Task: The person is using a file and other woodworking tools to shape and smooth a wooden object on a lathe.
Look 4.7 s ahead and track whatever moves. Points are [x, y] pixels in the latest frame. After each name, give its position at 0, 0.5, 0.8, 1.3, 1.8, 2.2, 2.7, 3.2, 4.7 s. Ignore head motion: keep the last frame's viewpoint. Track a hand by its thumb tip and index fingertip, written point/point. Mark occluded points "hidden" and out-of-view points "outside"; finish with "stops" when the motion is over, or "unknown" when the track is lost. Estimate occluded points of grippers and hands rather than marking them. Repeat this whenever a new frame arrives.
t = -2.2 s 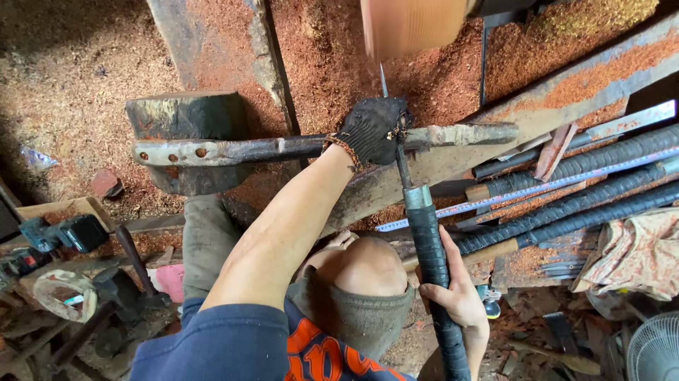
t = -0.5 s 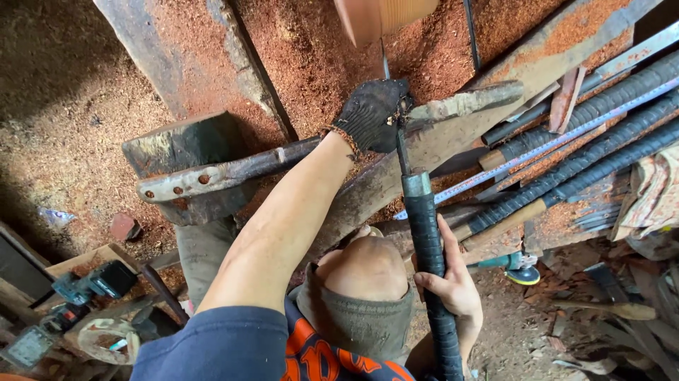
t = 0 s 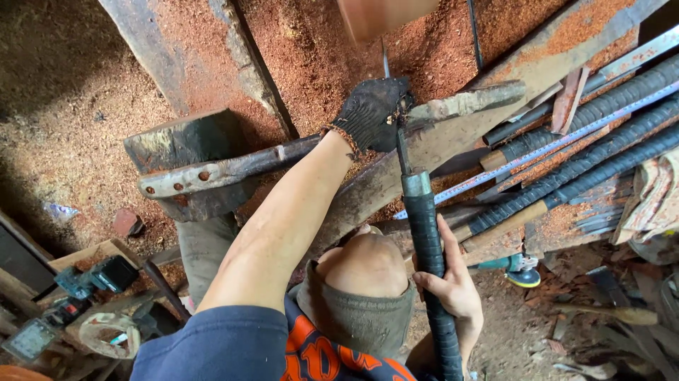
long turning chisel with black wrapped handle: [421, 215] [434, 209] [444, 205] [448, 201] [440, 210] [431, 216] [418, 219] [426, 213] [442, 200]
left hand: [389, 130]/[394, 105] [390, 126]/[394, 105] [392, 131]/[396, 110] [392, 130]/[390, 112] [389, 135]/[394, 110] [393, 138]/[397, 115] [389, 137]/[398, 111] [388, 134]/[395, 111] [388, 128]/[388, 119]
right hand: [417, 280]/[438, 218] [437, 276]/[453, 211] [452, 274]/[464, 206] [461, 271]/[468, 202] [448, 278]/[460, 211] [431, 284]/[450, 222] [410, 284]/[436, 226] [426, 280]/[445, 217] [455, 267]/[463, 201]

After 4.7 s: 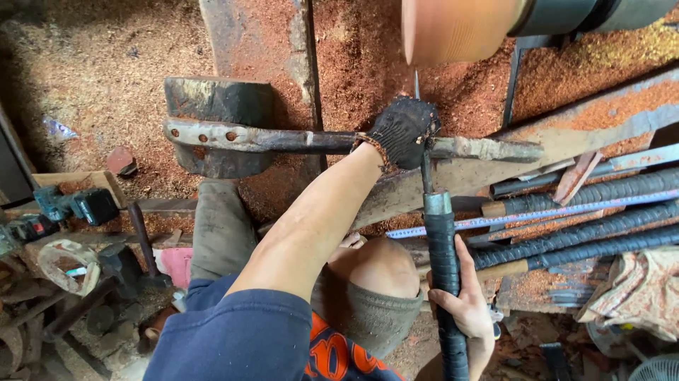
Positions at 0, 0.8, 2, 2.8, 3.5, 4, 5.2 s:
long turning chisel with black wrapped handle: [439, 230] [413, 233] [416, 229] [435, 224] [434, 229] [421, 231] [421, 227]
left hand: [411, 148]/[413, 140] [410, 149]/[423, 129] [402, 147]/[411, 128] [407, 143]/[412, 130] [409, 147]/[418, 125] [411, 148]/[425, 127] [405, 145]/[415, 137]
right hand: [431, 296]/[457, 237] [388, 294]/[427, 245] [397, 291]/[432, 239] [427, 291]/[451, 232] [424, 295]/[451, 239] [398, 293]/[435, 244] [402, 289]/[434, 238]

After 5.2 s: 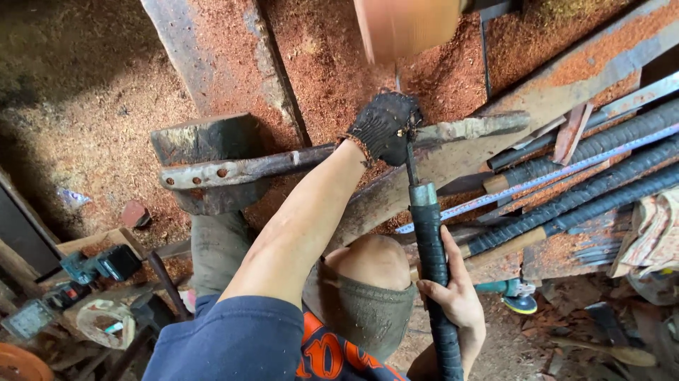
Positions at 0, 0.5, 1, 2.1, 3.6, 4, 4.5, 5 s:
long turning chisel with black wrapped handle: [426, 222] [438, 217] [444, 214] [431, 221] [439, 229] [452, 222] [435, 224] [414, 229]
left hand: [393, 147]/[400, 136] [393, 146]/[397, 132] [391, 150]/[397, 134] [404, 145]/[414, 115] [414, 147]/[422, 133] [414, 144]/[416, 129] [409, 140]/[417, 119] [403, 148]/[417, 123]
right hand: [422, 287]/[443, 229] [441, 285]/[456, 223] [453, 278]/[462, 216] [422, 286]/[448, 228] [426, 294]/[453, 237] [451, 290]/[469, 226] [426, 292]/[450, 232] [390, 291]/[427, 241]

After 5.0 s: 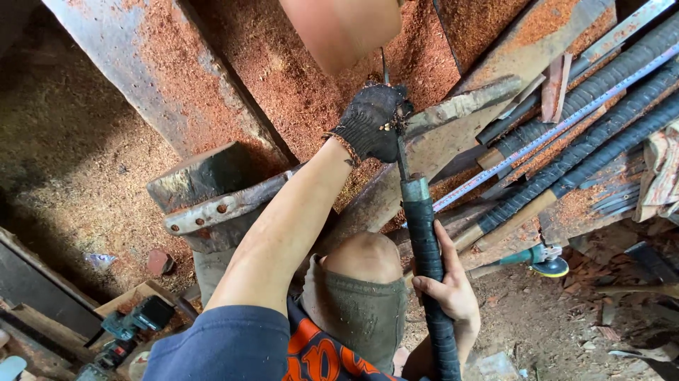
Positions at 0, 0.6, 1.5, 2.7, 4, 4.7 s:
long turning chisel with black wrapped handle: [420, 217] [441, 208] [469, 197] [439, 215] [442, 210] [426, 219]
left hand: [388, 142]/[396, 114] [390, 137]/[392, 113] [394, 142]/[389, 116] [389, 147]/[387, 121] [385, 153]/[381, 137] [393, 155]/[393, 119]
right hand: [413, 283]/[437, 225] [453, 275]/[459, 210] [492, 255]/[484, 189] [451, 278]/[454, 215] [458, 273]/[457, 209] [427, 283]/[442, 223]

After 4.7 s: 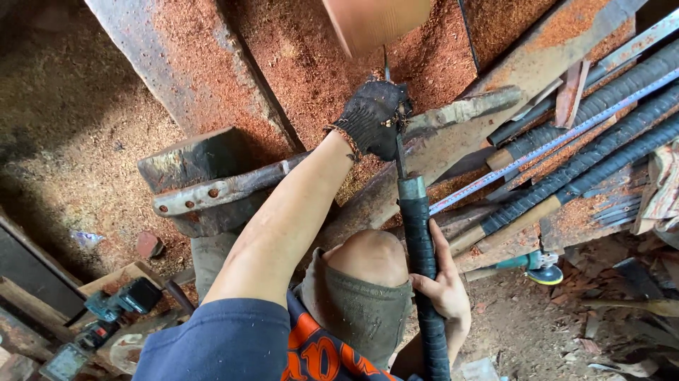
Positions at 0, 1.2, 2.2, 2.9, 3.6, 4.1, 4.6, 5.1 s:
long turning chisel with black wrapped handle: [416, 217] [440, 202] [434, 214] [414, 218] [431, 209] [438, 203] [444, 198] [469, 215]
left hand: [390, 150]/[394, 113] [380, 144]/[376, 127] [385, 150]/[385, 131] [385, 143]/[388, 116] [381, 140]/[379, 122] [379, 145]/[377, 128] [381, 146]/[375, 124] [396, 74]/[375, 23]
right hand: [410, 281]/[432, 222] [458, 265]/[453, 201] [439, 279]/[449, 216] [409, 283]/[431, 224] [442, 274]/[448, 211] [455, 267]/[453, 203] [464, 260]/[460, 196] [513, 282]/[502, 244]

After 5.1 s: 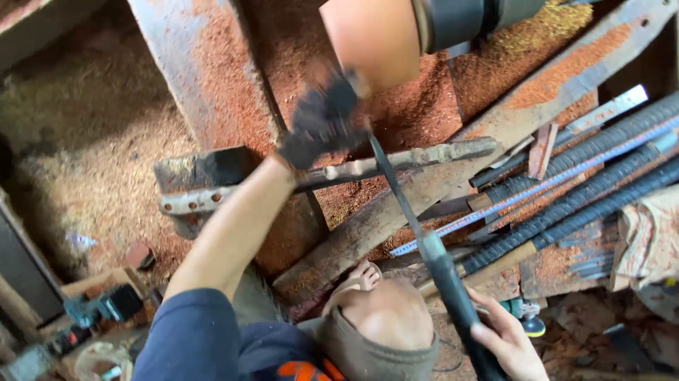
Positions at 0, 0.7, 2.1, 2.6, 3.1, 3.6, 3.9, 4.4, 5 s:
long turning chisel with black wrapped handle: [437, 259] [444, 283] [403, 249] [389, 250] [391, 246] [401, 240] [397, 242] [385, 247] [377, 250]
left hand: [366, 120]/[353, 79] [398, 73]/[375, 35] [380, 172]/[381, 154] [378, 172]/[387, 155] [375, 168]/[380, 155] [367, 169]/[372, 156] [367, 168]/[368, 158] [368, 170]/[372, 158] [368, 170]/[374, 156]
right hand: [472, 331]/[467, 293] [468, 367]/[472, 316] [416, 324]/[420, 265] [390, 325]/[400, 272] [394, 317]/[401, 267] [413, 311]/[414, 258] [405, 313]/[408, 260] [385, 320]/[395, 270] [370, 317]/[383, 269]

